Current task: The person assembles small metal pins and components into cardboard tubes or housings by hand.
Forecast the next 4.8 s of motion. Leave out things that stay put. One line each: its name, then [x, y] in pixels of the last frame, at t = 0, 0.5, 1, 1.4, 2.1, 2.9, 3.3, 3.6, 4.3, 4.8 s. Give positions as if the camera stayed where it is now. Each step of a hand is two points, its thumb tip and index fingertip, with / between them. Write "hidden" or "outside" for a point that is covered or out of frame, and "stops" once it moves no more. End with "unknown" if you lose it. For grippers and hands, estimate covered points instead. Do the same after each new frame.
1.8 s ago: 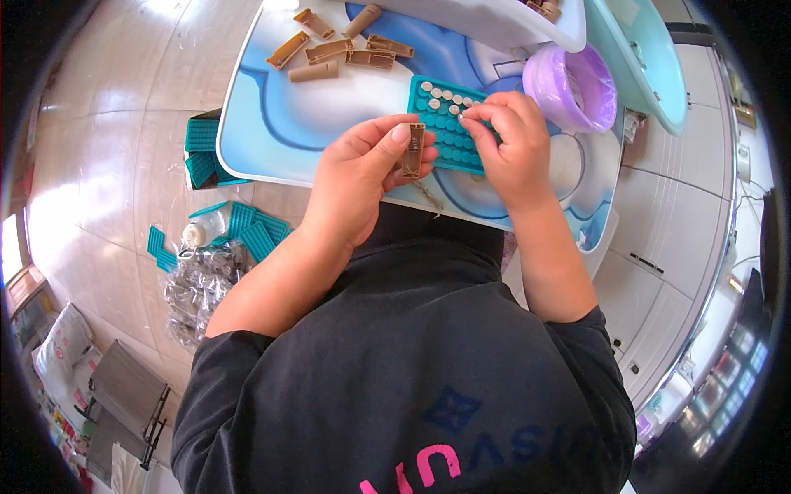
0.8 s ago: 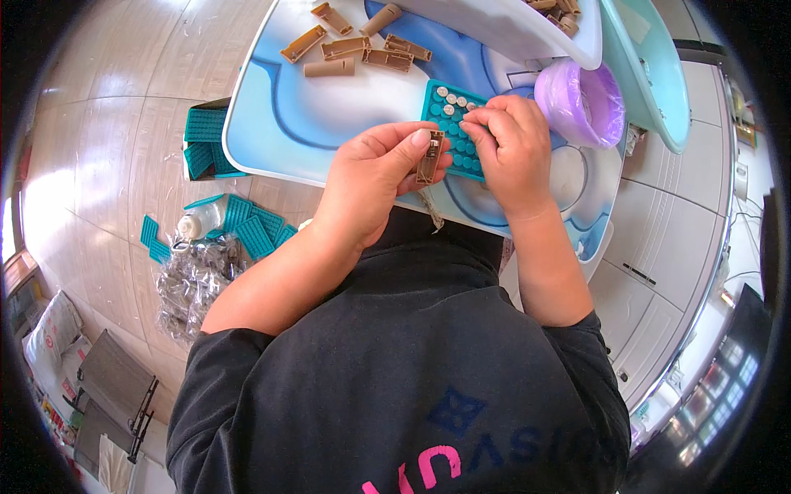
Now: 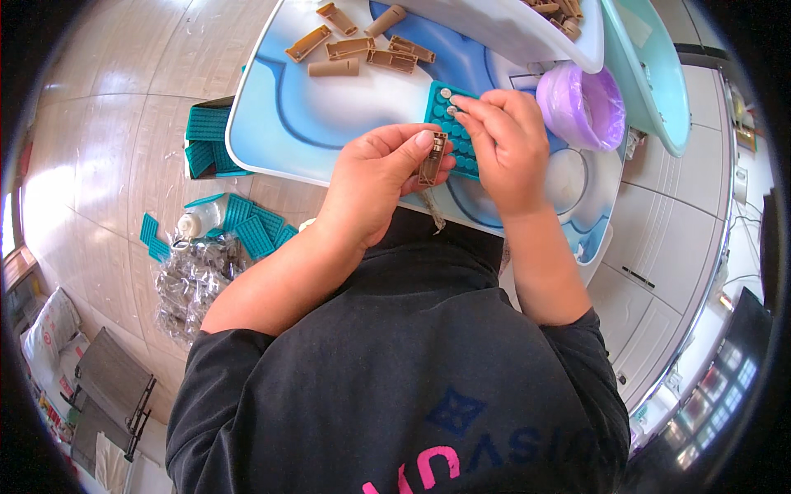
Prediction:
brown plastic housing half with wire: [433, 158] [431, 161] [426, 161] [404, 159] [428, 172] [469, 199] [477, 203] [476, 203] [479, 202] [508, 211]
brown plastic cover half: [392, 61] [392, 61] [392, 61] [390, 59] [512, 96] [568, 189] [559, 198] [498, 213] [489, 201] [512, 207]
silver button battery: [452, 110] [439, 136] hidden hidden hidden hidden hidden hidden hidden hidden
left hand: [424, 131]/[440, 133] [425, 129]/[440, 132] [424, 129]/[440, 130] [400, 129]/[417, 132] [429, 144]/[440, 140] [480, 173]/[485, 172] [484, 175]/[489, 171] [471, 162]/[485, 170] [492, 215]/[484, 171] [497, 225]/[491, 207]
right hand: [458, 123]/[467, 114] [448, 142]/[463, 137] [439, 143]/[448, 140] [406, 65]/[407, 49] [502, 111]/[510, 87] [557, 193]/[573, 176] [543, 217]/[566, 182] [481, 243]/[521, 191] [480, 235]/[504, 190] [538, 216]/[532, 189]

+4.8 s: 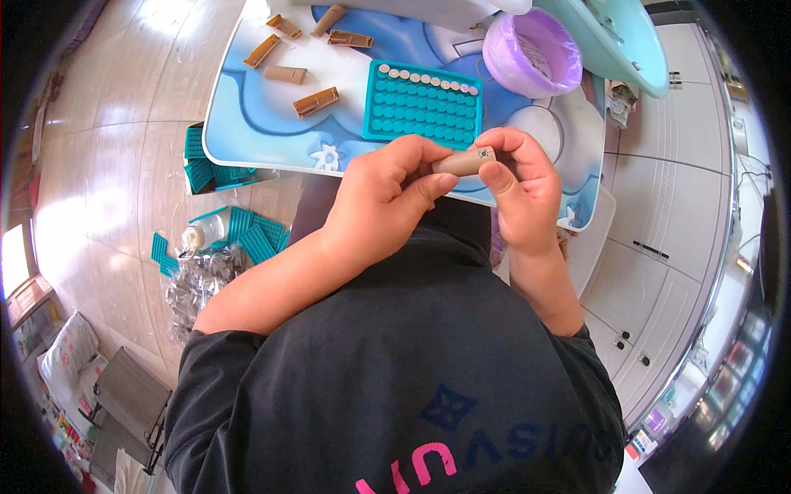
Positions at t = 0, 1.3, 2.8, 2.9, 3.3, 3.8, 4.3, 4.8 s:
brown plastic housing half with wire: [460, 167] [441, 161] [432, 167] [432, 168] [433, 172] [426, 177] [460, 197] [589, 256]
brown plastic cover half: [463, 162] [445, 157] [436, 166] [436, 167] [437, 171] [430, 176] [464, 194] [589, 255]
small translucent plastic tab: hidden [547, 60] [450, 146] [451, 148] [449, 155] [441, 159] hidden hidden
left hand: [452, 184]/[446, 169] [442, 156]/[452, 148] [428, 138]/[455, 134] [427, 136]/[454, 134] [431, 142]/[454, 139] [427, 143]/[451, 148] [461, 160]/[464, 170] [310, 112]/[305, 100]
right hand: [486, 163]/[481, 140] [563, 57]/[556, 56] [451, 163]/[462, 153] [452, 162]/[464, 151] [455, 158]/[466, 155] [448, 165]/[457, 156] [495, 191]/[487, 160] [601, 251]/[601, 245]

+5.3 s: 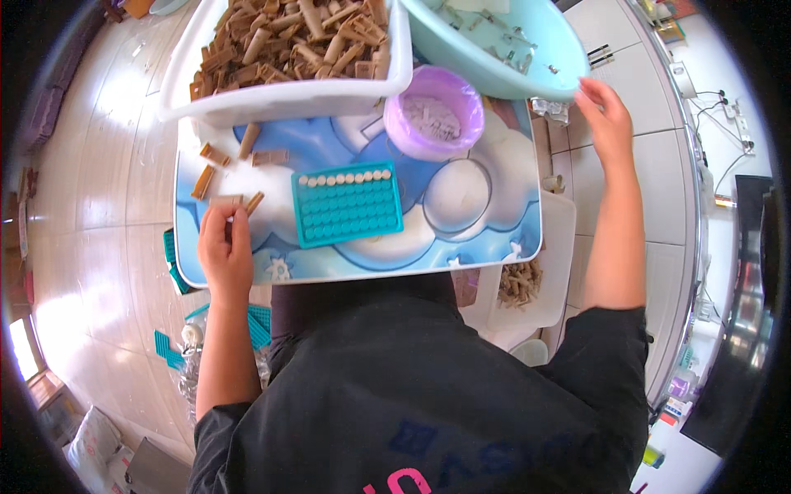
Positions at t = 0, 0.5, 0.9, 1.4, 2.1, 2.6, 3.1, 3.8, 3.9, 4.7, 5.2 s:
brown plastic housing half: [252, 204] [256, 211] [256, 215] [255, 214] [258, 212] [257, 205] [257, 208] [328, 333] [337, 330] hidden hidden
bunch of wired metal components: [513, 56] [490, 68] [510, 23] [479, 33] [484, 51] [663, 85] [477, 171] stops
metal component with bundled wire: hidden hidden hidden hidden hidden hidden hidden [421, 232] [416, 240] [362, 260] [354, 270]
left hand: [241, 212]/[243, 212] [245, 221]/[245, 221] [245, 227]/[245, 225] [244, 225]/[244, 224] [246, 224]/[247, 221] [245, 218]/[246, 216] [245, 219]/[245, 217] [318, 333]/[324, 316] [334, 340]/[343, 320] [356, 258]/[361, 260] [347, 259]/[355, 259]
right hand: [577, 97]/[581, 83] [499, 93]/[496, 62] [516, 32]/[512, 23] [497, 33]/[489, 19] [476, 30]/[468, 22] [662, 75]/[665, 69] [528, 185]/[525, 163] [433, 261]/[430, 248] [426, 255]/[424, 243] [372, 280]/[382, 275] [373, 275]/[379, 265]

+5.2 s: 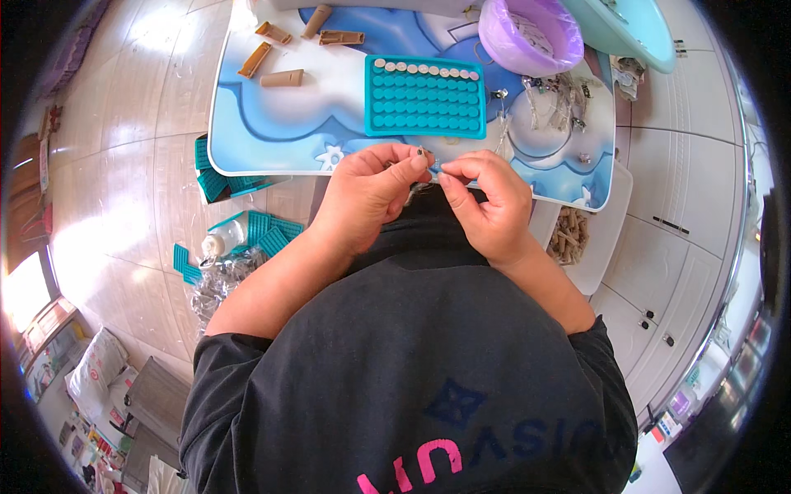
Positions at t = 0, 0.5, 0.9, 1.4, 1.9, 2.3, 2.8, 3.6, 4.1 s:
brown plastic housing half: hidden [393, 187] [407, 176] [409, 183] [398, 155] [394, 150] [385, 159] [351, 121] [348, 119]
silver button battery: [379, 63] [379, 63] [379, 63] [379, 63] [379, 63] [379, 63] [379, 63] [376, 70] [338, 108]
metal component with bundled wire: [423, 170] [419, 211] [414, 202] [416, 172] [400, 200] [406, 209] [386, 200] [347, 180] [345, 179]
left hand: [418, 155]/[424, 160] [429, 191]/[427, 192] [392, 142]/[428, 130] [403, 148]/[427, 133] [380, 130]/[399, 119] [377, 132]/[395, 121] [375, 139]/[392, 124] [333, 108]/[348, 93] [336, 107]/[344, 90]
right hand: [444, 179]/[454, 168] [441, 181]/[448, 172] [424, 158]/[437, 156] [423, 156]/[434, 152] [402, 191]/[431, 168] [401, 191]/[398, 171] [399, 142]/[407, 132] [386, 77]/[393, 71] [358, 112]/[359, 103]

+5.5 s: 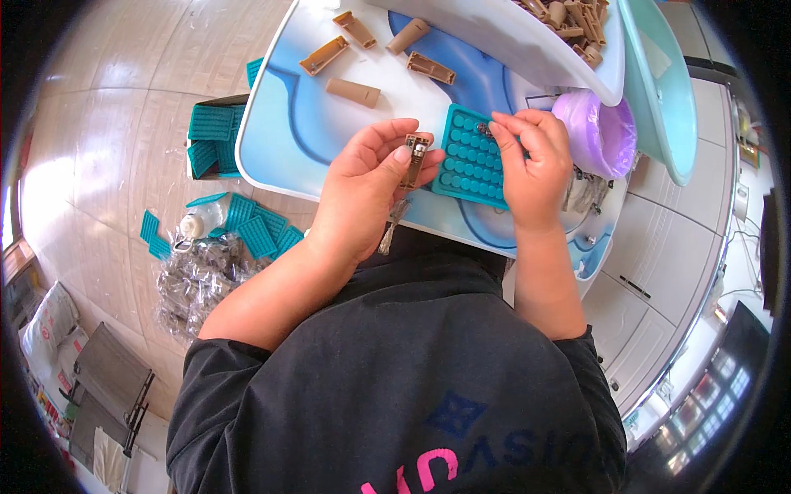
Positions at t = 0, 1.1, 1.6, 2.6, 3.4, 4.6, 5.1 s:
brown plastic housing half: [414, 161] [400, 165] [400, 167] [415, 190] [438, 214] [484, 221] [462, 225]
brown plastic cover half: [353, 93] [353, 93] [350, 91] [515, 230] [456, 232] [493, 223] [470, 227]
silver button battery: [484, 128] [412, 140] hidden hidden hidden hidden hidden
metal component with bundled wire: [393, 224] [392, 226] [397, 226] [415, 248] [421, 270] hidden [422, 268]
left hand: [406, 146]/[416, 124] [405, 141]/[411, 127] [397, 140]/[410, 130] [413, 160]/[430, 145] [428, 172]/[466, 170] [478, 228]/[481, 209] [469, 204]/[483, 192]
right hand: [491, 130]/[499, 122] [426, 159]/[428, 148] [380, 101]/[388, 82] [518, 239]/[533, 221] [459, 249]/[480, 206] [500, 226]/[504, 198] [594, 118]/[591, 107]

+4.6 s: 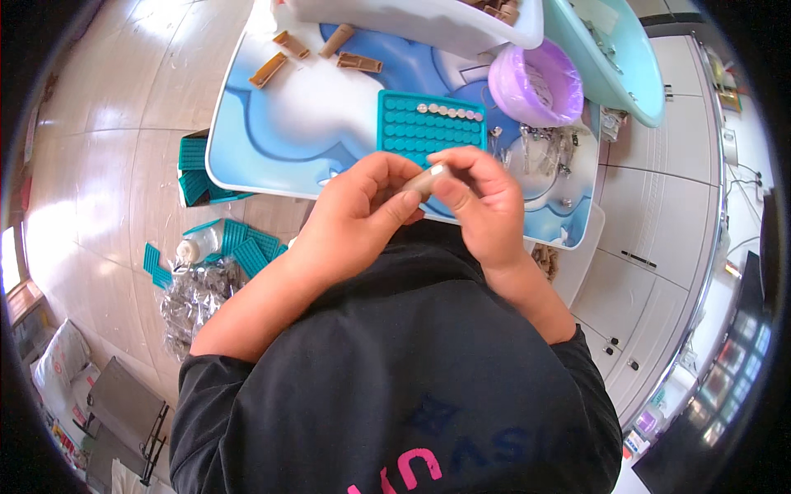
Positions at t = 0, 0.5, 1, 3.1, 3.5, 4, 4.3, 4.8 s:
brown plastic housing half: [421, 185] [402, 194] [394, 184] [401, 186] [403, 191] [402, 192] [408, 195] [409, 194]
brown plastic cover half: [425, 182] [406, 192] [398, 182] [405, 186] [405, 191] [405, 191] [411, 194] [412, 194]
small translucent plastic tab: hidden hidden [554, 57] [458, 165] [424, 176] [425, 179] stops
metal component with bundled wire: hidden [370, 241] [367, 238] [392, 252] [391, 248] [388, 251] stops
left hand: [416, 192]/[421, 176] [402, 170]/[421, 161] [392, 164]/[410, 157] [393, 161]/[418, 158] [397, 165]/[423, 164] [397, 167]/[420, 162] [404, 171]/[424, 167] [403, 170]/[423, 167]
right hand: [435, 185]/[436, 159] [537, 78]/[533, 69] [552, 70]/[551, 65] [467, 168]/[471, 155] [441, 178]/[447, 177] [433, 189]/[442, 177] [433, 190]/[441, 185] [431, 189]/[443, 186]

